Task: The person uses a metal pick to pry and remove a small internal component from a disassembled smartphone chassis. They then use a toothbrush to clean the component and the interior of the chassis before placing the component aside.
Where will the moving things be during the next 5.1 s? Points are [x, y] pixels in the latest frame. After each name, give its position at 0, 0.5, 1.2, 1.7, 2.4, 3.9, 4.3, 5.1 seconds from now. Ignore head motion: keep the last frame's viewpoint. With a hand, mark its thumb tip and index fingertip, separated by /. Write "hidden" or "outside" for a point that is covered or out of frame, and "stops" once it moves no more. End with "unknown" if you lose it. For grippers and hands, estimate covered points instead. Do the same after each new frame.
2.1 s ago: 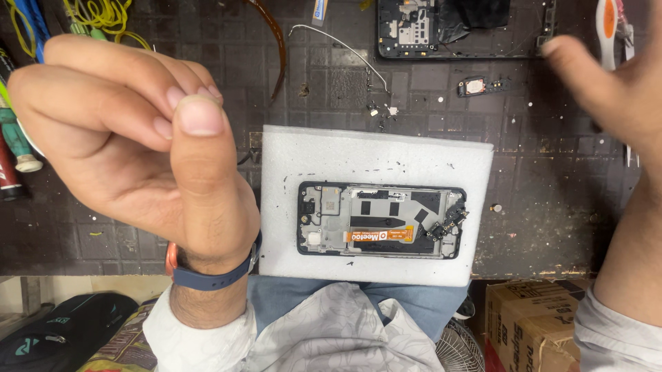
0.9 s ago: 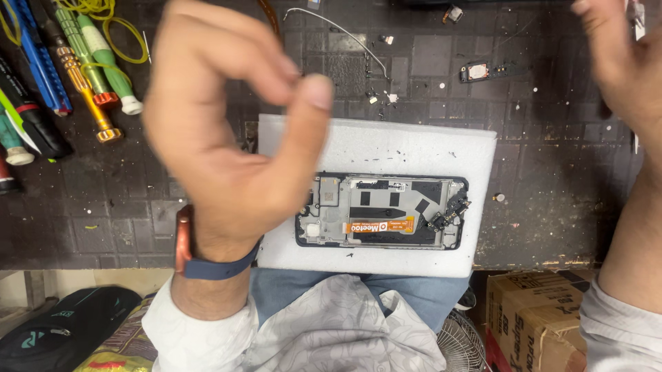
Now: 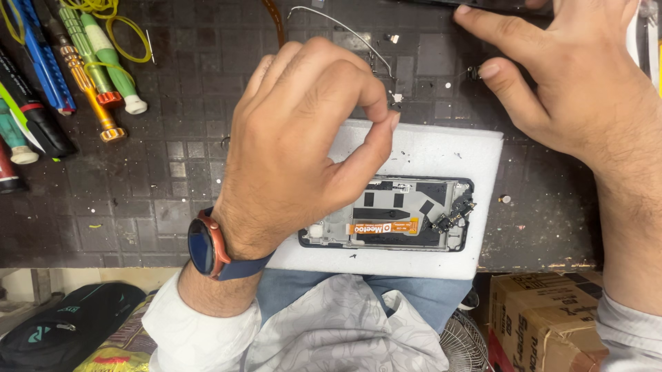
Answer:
black phone frame: [481, 4] [487, 5] hidden hidden [509, 12] hidden hidden hidden
small dark phone component: [469, 17] [451, 15] [450, 34] [452, 66] [509, 29] [438, 348] [441, 365] [305, 200]
left hand: [382, 118]/[363, 116] [376, 114]/[361, 118] [378, 114]/[359, 118] [372, 115]/[355, 119] [275, 213]/[255, 206] [440, 333]/[427, 301] [431, 337]/[421, 319] [296, 190]/[285, 185]
right hand: [496, 75]/[486, 32] [482, 75]/[480, 35] [492, 65]/[477, 39] [489, 70]/[498, 58] [513, 65]/[529, 52] [442, 315]/[481, 331] [440, 335]/[472, 341] [652, 164]/outside

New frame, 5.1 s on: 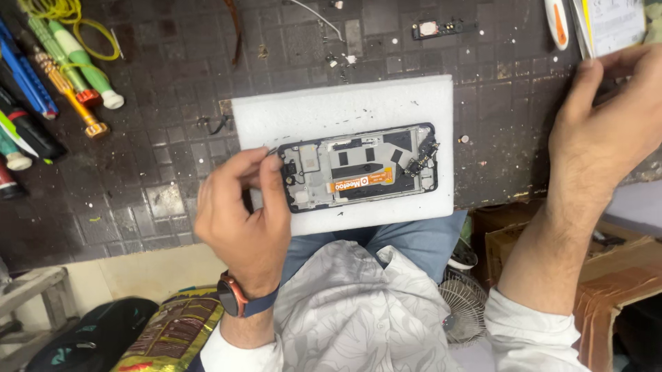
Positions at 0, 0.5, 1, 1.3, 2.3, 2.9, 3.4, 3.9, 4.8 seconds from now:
small dark phone component: [273, 151] [264, 152] [266, 155] [261, 157] [265, 157] [270, 157] stops
metal tweezers (pick): [580, 29] [523, 62] [466, 94] [369, 184] [334, 196] [327, 204] [334, 202] [329, 207] [329, 201]
right hand: [595, 88]/[609, 76] [640, 146]/[623, 144] [460, 102]/[468, 93] [333, 165]/[348, 153] [311, 176]/[329, 181] [305, 182]/[324, 186] stops

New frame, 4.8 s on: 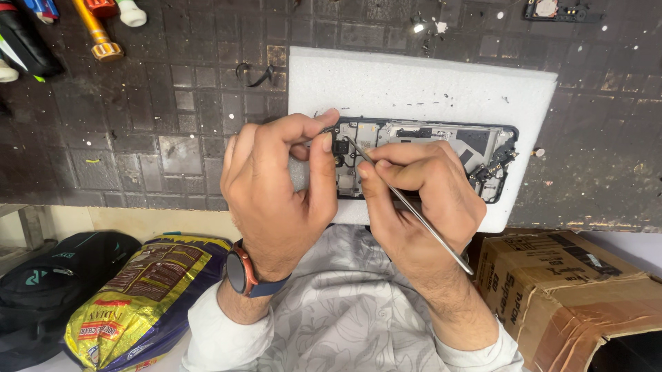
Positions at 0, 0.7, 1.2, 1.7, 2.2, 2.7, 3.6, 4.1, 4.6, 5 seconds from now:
small dark phone component: [328, 130] [327, 132] [328, 132] [329, 132] [331, 132] [332, 132] [361, 159] stops
metal tweezers (pick): [411, 207] [422, 202] [411, 205] [414, 206] [412, 207] [415, 216] [485, 262] [521, 222] [464, 227] [465, 218]
right hand: [361, 162]/[390, 178] [360, 159]/[389, 166] [359, 158]/[385, 170] [360, 160]/[384, 170] [358, 159]/[385, 166] [362, 167]/[384, 168] [439, 237]/[480, 231] [461, 188]/[490, 180] [412, 185]/[427, 183] [413, 176]/[427, 174]

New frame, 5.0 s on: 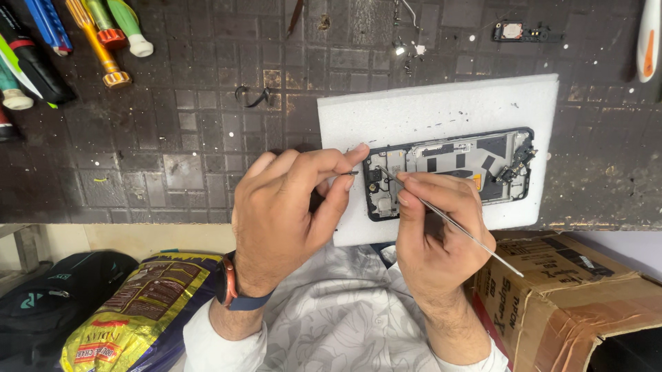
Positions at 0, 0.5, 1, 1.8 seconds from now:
metal tweezers (pick): [453, 222] [462, 210] [458, 220] [457, 224]

